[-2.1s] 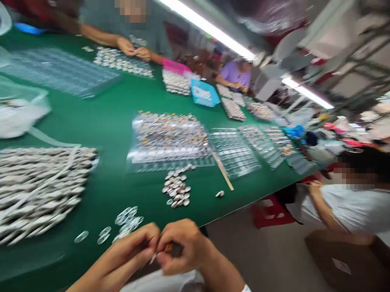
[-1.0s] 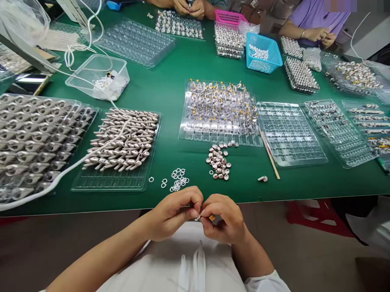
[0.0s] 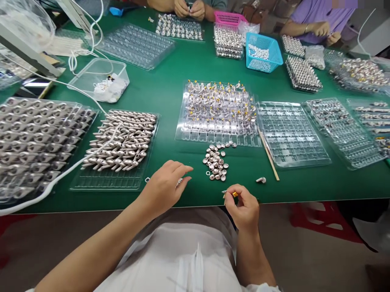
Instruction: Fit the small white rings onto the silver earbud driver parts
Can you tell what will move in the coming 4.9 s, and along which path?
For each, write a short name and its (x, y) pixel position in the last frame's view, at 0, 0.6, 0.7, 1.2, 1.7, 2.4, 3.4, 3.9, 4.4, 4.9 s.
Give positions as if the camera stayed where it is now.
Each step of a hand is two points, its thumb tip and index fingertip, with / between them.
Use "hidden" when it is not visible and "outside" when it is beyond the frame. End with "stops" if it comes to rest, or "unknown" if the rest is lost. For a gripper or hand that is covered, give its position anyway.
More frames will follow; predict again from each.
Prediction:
earbud driver part with yellow tab: (230, 193) (230, 195) (230, 195) (220, 197) (204, 201) (206, 190) (203, 188) (200, 187) (198, 189) (203, 189)
round silver earbud cap: hidden hidden (213, 175) (209, 186) (196, 190) (199, 191) (197, 190) (197, 191) (197, 193) (201, 192)
left hand: (188, 176)/(192, 173) (213, 179)/(211, 180) (212, 178)/(211, 180) (209, 188)/(206, 187) (196, 195)/(200, 188) (196, 194)/(202, 187) (196, 194)/(199, 189) (199, 193)/(198, 191) (198, 192)/(198, 192) (199, 193)/(203, 191)
right hand: (227, 195)/(227, 197) (228, 197)/(227, 199) (228, 196)/(227, 198) (217, 200)/(217, 200) (205, 202)/(203, 203) (206, 193)/(204, 195) (200, 195)/(201, 188) (202, 194)/(202, 187) (202, 194)/(201, 190) (203, 197)/(202, 182)

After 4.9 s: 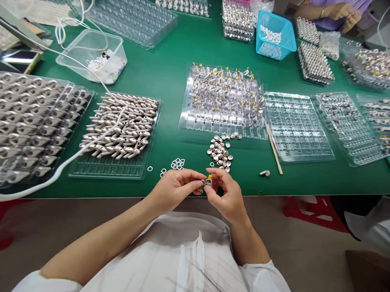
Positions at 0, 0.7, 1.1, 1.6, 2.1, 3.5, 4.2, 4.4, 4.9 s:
left hand: (205, 184)/(207, 182) (205, 189)/(211, 187) (207, 187)/(211, 186) (203, 185)/(206, 186) (203, 184)/(207, 184) (205, 191)/(206, 185) (206, 191)/(207, 187) (206, 186)/(208, 184) (208, 184)/(208, 176)
right hand: (207, 188)/(207, 173) (207, 190)/(207, 185) (209, 189)/(206, 180) (212, 189)/(212, 177) (215, 187)/(213, 185) (213, 193)/(215, 192) (213, 190)/(214, 188) (212, 186)/(212, 184) (213, 182)/(214, 181)

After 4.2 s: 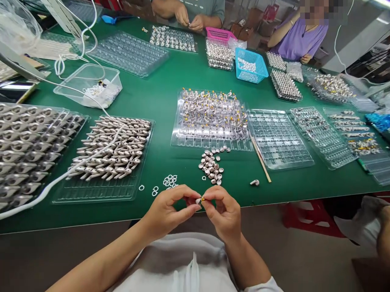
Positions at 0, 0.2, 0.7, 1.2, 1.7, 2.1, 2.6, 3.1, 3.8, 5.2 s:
earbud driver part with yellow tab: (201, 200) (200, 197) (201, 193) (199, 192) (201, 194) (201, 195) (199, 195) (196, 199) (200, 196) (199, 197)
round silver earbud cap: (198, 201) (196, 204) (198, 193) (194, 195) (194, 198) (199, 195) (197, 192) (199, 196) (203, 202) (199, 205)
left hand: (198, 205)/(200, 201) (198, 200)/(200, 197) (200, 198)/(200, 190) (199, 199)/(202, 187) (199, 204)/(201, 191) (201, 197)/(199, 197) (202, 202)/(200, 199) (199, 202)/(200, 203) (201, 197)/(201, 194) (196, 199)/(200, 195)
right hand: (205, 203)/(206, 201) (204, 200)/(204, 198) (205, 196)/(206, 194) (206, 195)/(206, 193) (207, 197)/(206, 195) (204, 199)/(205, 198) (204, 199)/(203, 197) (201, 210)/(195, 211) (206, 198)/(202, 198) (203, 198)/(202, 200)

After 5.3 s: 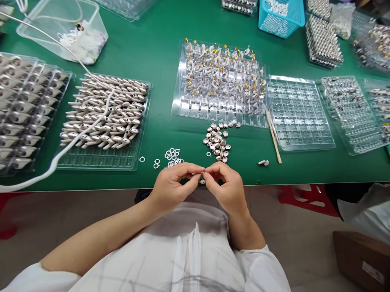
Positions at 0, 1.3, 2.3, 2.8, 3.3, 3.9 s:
round silver earbud cap: (202, 182) (202, 175) (207, 172) (205, 172) (205, 174) (202, 175)
left hand: (199, 176)/(204, 172) (202, 166)/(203, 164) (205, 176)/(209, 170) (203, 176)/(207, 172) (200, 177)/(205, 175) (200, 177)/(203, 176)
right hand: (206, 175)/(205, 177) (198, 182)/(208, 174) (210, 174)/(209, 171) (208, 174)/(207, 171) (207, 178)/(205, 174) (205, 181)/(203, 175)

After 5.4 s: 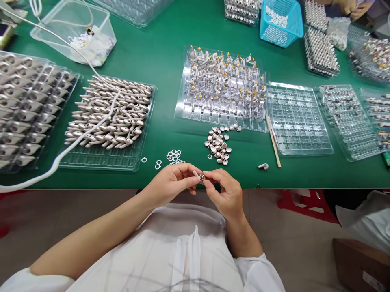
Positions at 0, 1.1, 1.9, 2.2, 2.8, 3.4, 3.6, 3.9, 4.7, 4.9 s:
left hand: (203, 179)/(201, 178) (204, 181)/(200, 187) (199, 183)/(206, 176) (196, 183)/(203, 182) (197, 184)/(203, 181) stops

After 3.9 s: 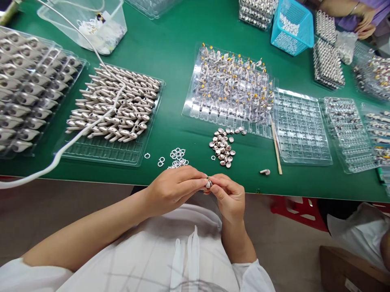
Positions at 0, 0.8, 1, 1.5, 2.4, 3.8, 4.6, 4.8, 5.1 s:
round silver earbud cap: (208, 185) (207, 185) (207, 186) (206, 187) (205, 187) (205, 187) (205, 180) (204, 177) (206, 177)
left hand: (200, 187)/(209, 185) (200, 187)/(208, 185) (199, 187)/(207, 186) (199, 188)/(207, 187) (198, 189)/(205, 187) (198, 189)/(205, 187) (198, 183)/(209, 179) (199, 179)/(208, 175) (203, 178)/(209, 174)
right hand: (213, 189)/(212, 181) (209, 189)/(210, 182) (209, 191)/(211, 183) (208, 192)/(209, 184) (209, 192)/(208, 185) (208, 193)/(206, 186) (209, 190)/(206, 179) (210, 187)/(208, 172) (211, 185)/(210, 171)

